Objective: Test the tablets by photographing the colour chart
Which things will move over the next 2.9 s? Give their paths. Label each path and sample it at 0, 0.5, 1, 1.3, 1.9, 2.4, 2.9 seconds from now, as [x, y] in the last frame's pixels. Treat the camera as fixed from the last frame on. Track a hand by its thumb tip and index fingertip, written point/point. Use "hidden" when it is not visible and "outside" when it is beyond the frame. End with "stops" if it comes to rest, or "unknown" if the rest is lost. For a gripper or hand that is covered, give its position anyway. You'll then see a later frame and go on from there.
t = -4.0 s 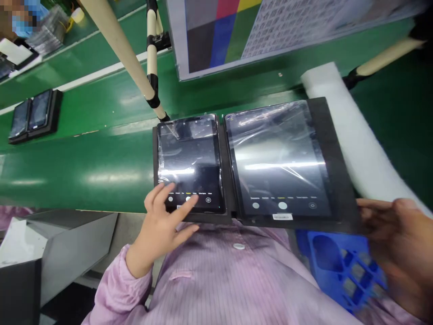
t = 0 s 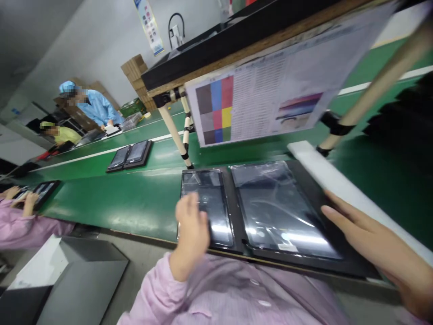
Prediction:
black tablet in clear film: [208, 206] [189, 212] stops
black tablet in clear film: [279, 208] [299, 208] [271, 176] [246, 169] [248, 167] [242, 187] [269, 200]
left hand: [205, 212]/[198, 196] [308, 251]/[262, 203] [245, 232]/[194, 189] [240, 223]/[186, 188] [249, 224]/[189, 189] [193, 203]/[185, 186] [221, 205]/[213, 189]

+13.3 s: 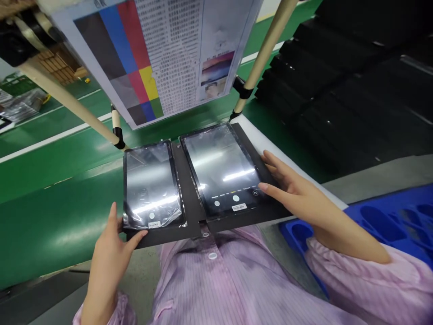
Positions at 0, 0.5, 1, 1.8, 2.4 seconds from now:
black tablet in clear film: [152, 187] [155, 188] [164, 159] [178, 146] [185, 174]
black foam tray: [188, 188] [201, 208] stops
left hand: [144, 226]/[112, 202] [126, 208]/[131, 193] [128, 218]/[126, 196] [194, 200]/[125, 180] [140, 206]/[127, 182]
right hand: [257, 182]/[262, 151] [238, 178]/[231, 165] [230, 165]/[211, 148] [237, 154]/[210, 148] [266, 169]/[234, 111]

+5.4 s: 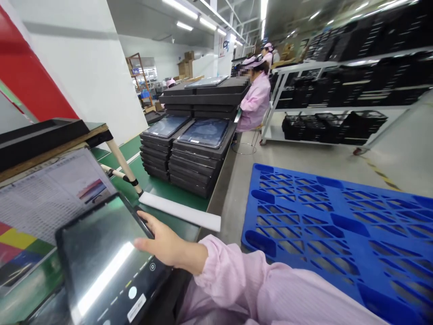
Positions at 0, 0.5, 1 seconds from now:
black tablet in clear film: [108, 266] outside [62, 278]
right hand: [128, 246]/[136, 211] [106, 253]/[81, 270] [97, 258]/[96, 263]

